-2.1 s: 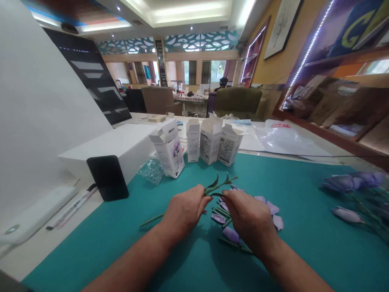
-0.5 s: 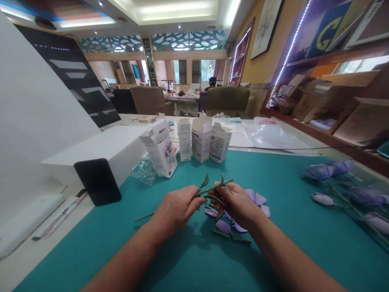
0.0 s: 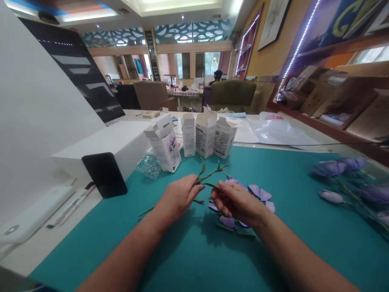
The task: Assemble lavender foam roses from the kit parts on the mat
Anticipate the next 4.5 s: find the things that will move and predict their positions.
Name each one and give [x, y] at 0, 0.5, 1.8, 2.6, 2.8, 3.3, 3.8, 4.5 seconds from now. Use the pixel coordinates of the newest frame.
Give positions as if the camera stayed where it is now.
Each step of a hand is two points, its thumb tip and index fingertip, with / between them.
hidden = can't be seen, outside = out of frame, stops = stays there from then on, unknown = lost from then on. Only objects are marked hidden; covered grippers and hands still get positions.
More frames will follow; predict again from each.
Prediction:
long green stem with leaves: [187, 188] [177, 182] [190, 189] [180, 191] [178, 193] [178, 194] [166, 198] [171, 195]
short green stem piece with red tip: [199, 201] [197, 200] [200, 214] stops
left hand: [201, 186]/[195, 193] [188, 179]/[189, 188] [202, 189]/[205, 186] [189, 188]/[197, 186] [188, 190]/[196, 187] [186, 194]/[192, 185] [205, 186]/[206, 185] [203, 186]/[203, 190]
right hand: [216, 180]/[212, 199] [199, 201]/[201, 204] [247, 186]/[244, 186] [257, 185]/[252, 185] [258, 185]/[253, 185] [267, 184]/[261, 184] [262, 190]/[264, 190] [269, 196]/[274, 198]

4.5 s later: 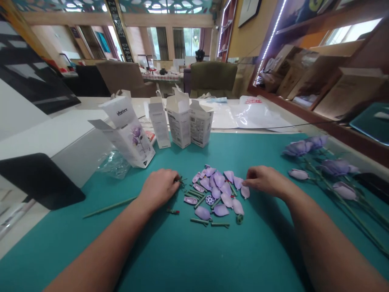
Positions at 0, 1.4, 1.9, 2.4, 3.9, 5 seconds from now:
round purple flower hub: [210, 200] [210, 200] [210, 200] [210, 200] [194, 183] [204, 185]
left hand: [177, 182]/[178, 186] [182, 184]/[181, 187] [177, 182]/[177, 186] [175, 180]/[172, 183] [193, 182]/[195, 180] [204, 193]/[202, 184]
right hand: [245, 183]/[250, 185] [193, 181]/[191, 185] [200, 177]/[194, 179] [217, 174]/[212, 177] [209, 164]/[208, 166] [209, 191]/[215, 186]

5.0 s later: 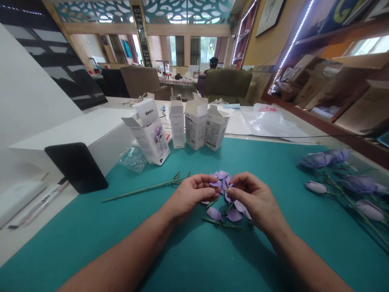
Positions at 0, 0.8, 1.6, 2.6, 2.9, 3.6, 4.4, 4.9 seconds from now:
round purple flower hub: [216, 186] [217, 189] [220, 191] [223, 194] [225, 183] [208, 176] stops
left hand: [220, 191]/[217, 183] [221, 188]/[220, 185] [222, 195]/[222, 190] [206, 181]/[207, 180] [183, 175]/[183, 175] [192, 182]/[189, 185] [193, 181]/[189, 187] [193, 183]/[189, 189]
right hand: [225, 190]/[230, 187] [221, 191]/[221, 193] [223, 192]/[224, 196] [219, 196]/[215, 188] [221, 185]/[220, 177] [203, 180]/[202, 173] [201, 181]/[201, 175] [201, 183]/[201, 176]

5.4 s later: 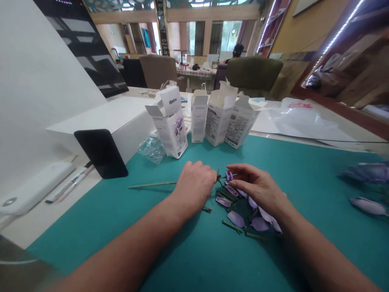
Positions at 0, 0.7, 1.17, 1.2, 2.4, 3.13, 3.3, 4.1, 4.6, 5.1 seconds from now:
long green stem with leaves: [174, 183] [174, 181] [175, 182] [175, 182] [172, 179] [168, 177] stops
round purple flower hub: [229, 176] [228, 177] [229, 177] [229, 177] [215, 175] [215, 175] [215, 175] hidden hidden hidden
small lavender petal: hidden hidden hidden hidden hidden hidden [231, 180] [264, 181] [267, 178] [263, 183]
small lavender petal: hidden hidden hidden hidden hidden hidden hidden [240, 177] [241, 178] [253, 187]
left hand: [214, 180]/[210, 186] [212, 179]/[209, 187] [212, 181]/[210, 187] [212, 181]/[210, 187] [212, 177]/[208, 182] [204, 175]/[201, 177] [204, 175]/[202, 176] [243, 194]/[235, 191] [234, 193]/[235, 195] [254, 185]/[253, 180]
right hand: [228, 182]/[226, 170] [228, 182]/[226, 176] [227, 182]/[226, 175] [227, 182]/[226, 175] [287, 192]/[285, 193] [233, 178]/[226, 176] [231, 179]/[230, 179] [261, 182]/[261, 183] [265, 182]/[262, 179] [261, 186]/[258, 184]

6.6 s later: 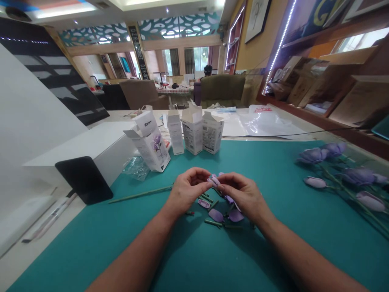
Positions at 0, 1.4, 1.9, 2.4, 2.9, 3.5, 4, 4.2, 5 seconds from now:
small lavender petal: [216, 182] [216, 186] [214, 186] [217, 185] [219, 187] [214, 190] [208, 174] [206, 174] [204, 176]
small lavender petal: [212, 182] [215, 187] [214, 188] [216, 187] [219, 189] [214, 192] [208, 175] [206, 175] [204, 178]
left hand: [214, 184]/[210, 177] [215, 186]/[216, 185] [215, 188]/[218, 186] [216, 187]/[217, 185] [221, 193]/[219, 206] [194, 172]/[197, 172] [195, 186]/[192, 177] [192, 185]/[189, 170] [170, 190]/[171, 189]
right hand: [216, 186]/[216, 182] [215, 190]/[213, 188] [214, 191]/[210, 190] [215, 185]/[216, 186] [217, 186]/[221, 190] [212, 190]/[217, 189] [202, 176]/[207, 175] [201, 172]/[206, 174] [201, 176]/[205, 177]

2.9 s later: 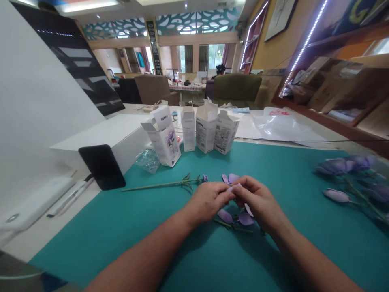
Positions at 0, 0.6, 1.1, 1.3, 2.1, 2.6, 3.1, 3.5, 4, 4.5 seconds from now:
short green stem piece with red tip: [197, 210] [197, 210] [197, 210] [197, 210] [197, 210] [199, 211] [214, 196] [223, 197] [225, 203] [224, 202]
small lavender petal: [233, 187] [226, 190] [220, 173] [218, 173] [216, 175] [213, 178] [232, 192] [241, 193] [238, 196] [237, 197]
small lavender petal: [232, 189] [226, 191] [219, 174] [218, 173] [216, 176] [213, 179] [232, 193] [241, 195] [238, 198] [237, 198]
left hand: [234, 193]/[231, 206] [207, 170]/[209, 170] [205, 184]/[202, 175] [202, 183]/[199, 167] [180, 185]/[180, 184] [197, 217]/[201, 212] [220, 194]/[218, 195] [229, 200]/[226, 198] [230, 203]/[228, 205] [228, 202]/[226, 202]
right hand: [231, 186]/[234, 191] [226, 189]/[229, 190] [214, 174]/[218, 174] [214, 170]/[217, 173] [213, 174]/[216, 176] [210, 177]/[213, 179] [232, 190]/[230, 191] [238, 193]/[233, 191] [235, 195]/[232, 196] [234, 197]/[231, 197]

